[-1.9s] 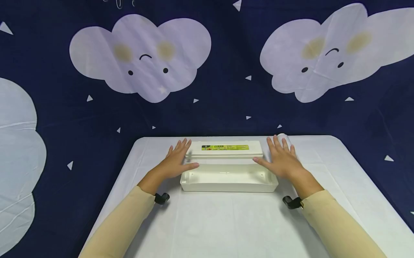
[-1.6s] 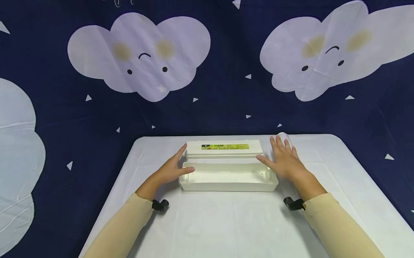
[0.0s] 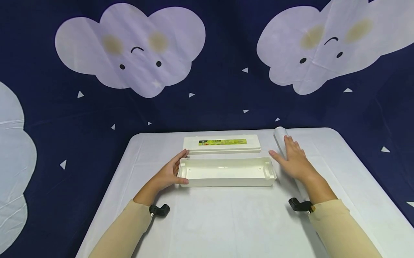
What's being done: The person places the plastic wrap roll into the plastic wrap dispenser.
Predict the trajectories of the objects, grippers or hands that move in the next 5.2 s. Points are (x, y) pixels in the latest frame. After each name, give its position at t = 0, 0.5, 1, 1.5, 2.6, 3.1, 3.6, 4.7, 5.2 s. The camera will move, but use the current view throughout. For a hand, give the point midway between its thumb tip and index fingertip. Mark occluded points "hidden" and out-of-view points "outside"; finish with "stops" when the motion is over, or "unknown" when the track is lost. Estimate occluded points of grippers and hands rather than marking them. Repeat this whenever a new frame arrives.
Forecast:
plastic wrap roll: (292, 163) (292, 163) (292, 163) (293, 162) (293, 161) (293, 162) (293, 162) (282, 151) (272, 151)
right hand: (280, 143) (289, 148) (293, 149) (292, 156) (293, 160) (294, 161) (295, 160) (285, 150) (275, 150)

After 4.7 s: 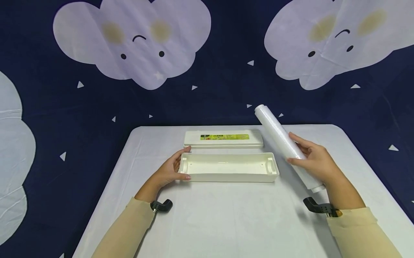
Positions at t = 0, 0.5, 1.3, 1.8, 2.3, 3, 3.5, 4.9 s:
plastic wrap roll: (289, 148) (280, 148) (264, 153) (256, 156) (251, 159) (244, 161) (238, 162) (230, 166)
right hand: (289, 146) (280, 146) (264, 151) (257, 156) (253, 158) (246, 161) (242, 163) (235, 167)

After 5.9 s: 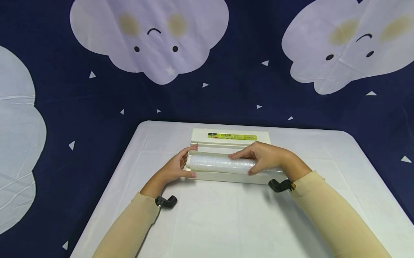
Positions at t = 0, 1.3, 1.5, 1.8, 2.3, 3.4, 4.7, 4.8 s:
right hand: (241, 167) (240, 165) (241, 165) (241, 165) (240, 166) (239, 165) (246, 157) (249, 155)

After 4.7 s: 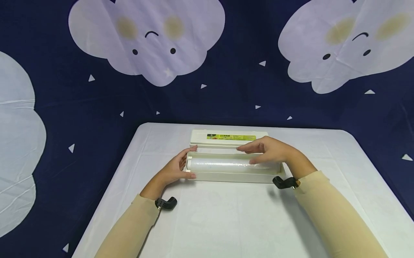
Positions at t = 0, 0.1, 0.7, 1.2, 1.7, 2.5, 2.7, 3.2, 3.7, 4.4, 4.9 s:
left hand: (197, 162) (197, 162) (197, 162) (197, 162) (197, 162) (197, 162) (197, 162) (197, 162) (197, 162) (194, 157) (193, 136)
right hand: (245, 157) (248, 155) (261, 147) (269, 151) (276, 157) (274, 163) stops

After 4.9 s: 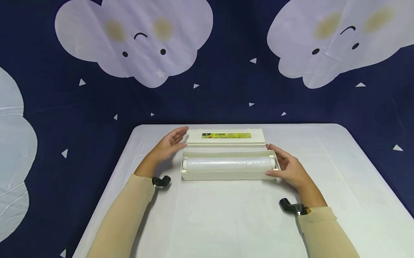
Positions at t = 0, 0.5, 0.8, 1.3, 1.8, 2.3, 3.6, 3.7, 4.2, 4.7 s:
left hand: (187, 136) (194, 132) (196, 136) (196, 137) stops
right hand: (269, 160) (269, 160) (269, 159) (269, 159) (269, 159) (277, 149) (261, 135) stops

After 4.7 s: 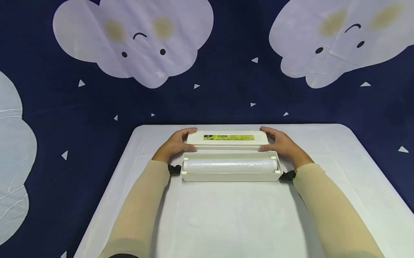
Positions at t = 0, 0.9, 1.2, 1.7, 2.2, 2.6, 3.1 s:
white dispenser lid with yellow-green label: (228, 138) (229, 134) (230, 136) (233, 146) (233, 157) (232, 160) (233, 162)
left hand: (198, 139) (196, 134) (195, 136) (194, 147) (193, 160) (191, 163) (193, 164)
right hand: (261, 138) (266, 133) (267, 134) (274, 146) (275, 158) stops

